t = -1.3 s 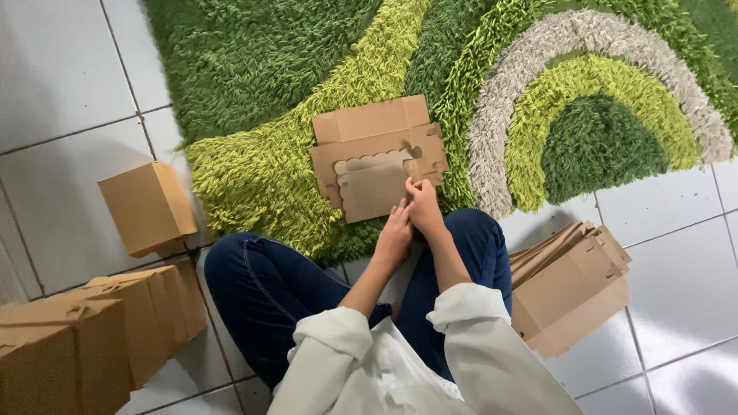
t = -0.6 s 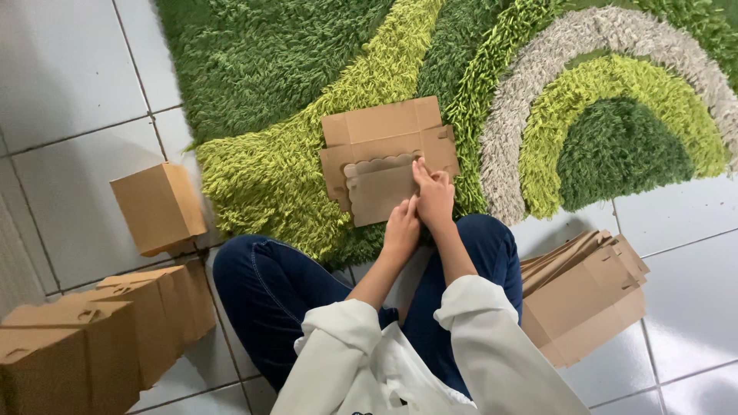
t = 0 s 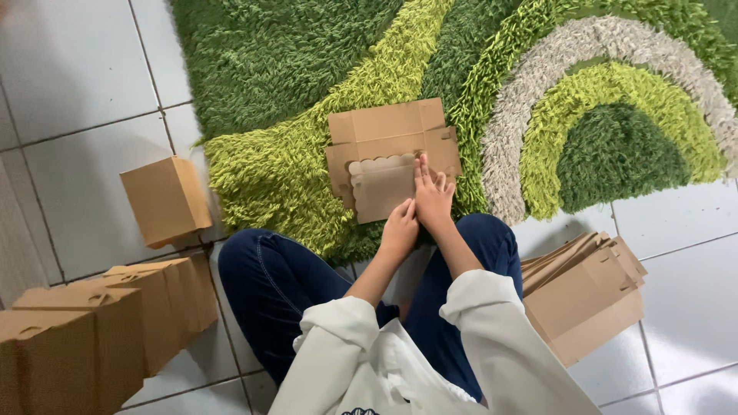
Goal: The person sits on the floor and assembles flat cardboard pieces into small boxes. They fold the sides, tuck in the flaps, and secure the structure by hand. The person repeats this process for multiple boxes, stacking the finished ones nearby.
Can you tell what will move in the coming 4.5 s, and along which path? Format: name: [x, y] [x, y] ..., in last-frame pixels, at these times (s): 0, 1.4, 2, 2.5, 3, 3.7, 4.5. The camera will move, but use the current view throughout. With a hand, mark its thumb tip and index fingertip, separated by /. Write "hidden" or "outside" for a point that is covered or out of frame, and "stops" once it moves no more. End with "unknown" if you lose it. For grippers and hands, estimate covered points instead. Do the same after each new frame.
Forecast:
flat cardboard box blank with scalloped edge: [391, 158] [388, 174] [390, 202] [390, 202] [396, 177] [397, 178] [391, 164]
left hand: [417, 220]/[419, 210] [358, 233]/[364, 210] [332, 220]/[335, 200] [332, 244]/[342, 207] [362, 263]/[356, 238] [384, 250]/[381, 239] [389, 237]/[379, 203]
right hand: [421, 198]/[418, 161] [520, 233]/[507, 205] [530, 234]/[506, 217] [534, 253]/[503, 227] [412, 185]/[414, 167] [429, 206]/[438, 184] [415, 218]/[419, 194]

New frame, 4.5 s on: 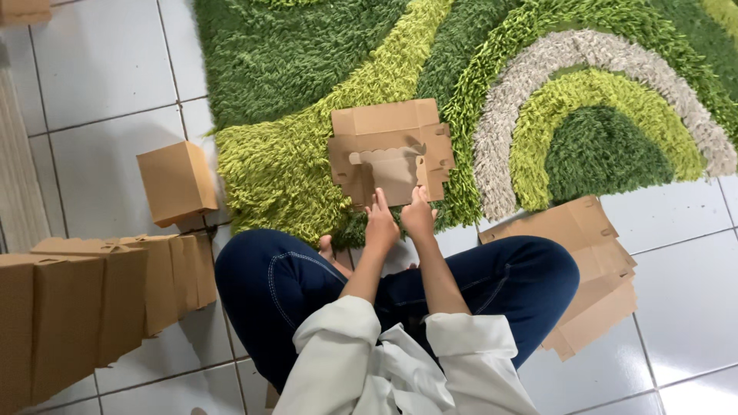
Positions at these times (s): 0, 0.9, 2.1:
left hand: [387, 223]/[378, 190] [370, 202]/[371, 181] [371, 222]/[372, 198]

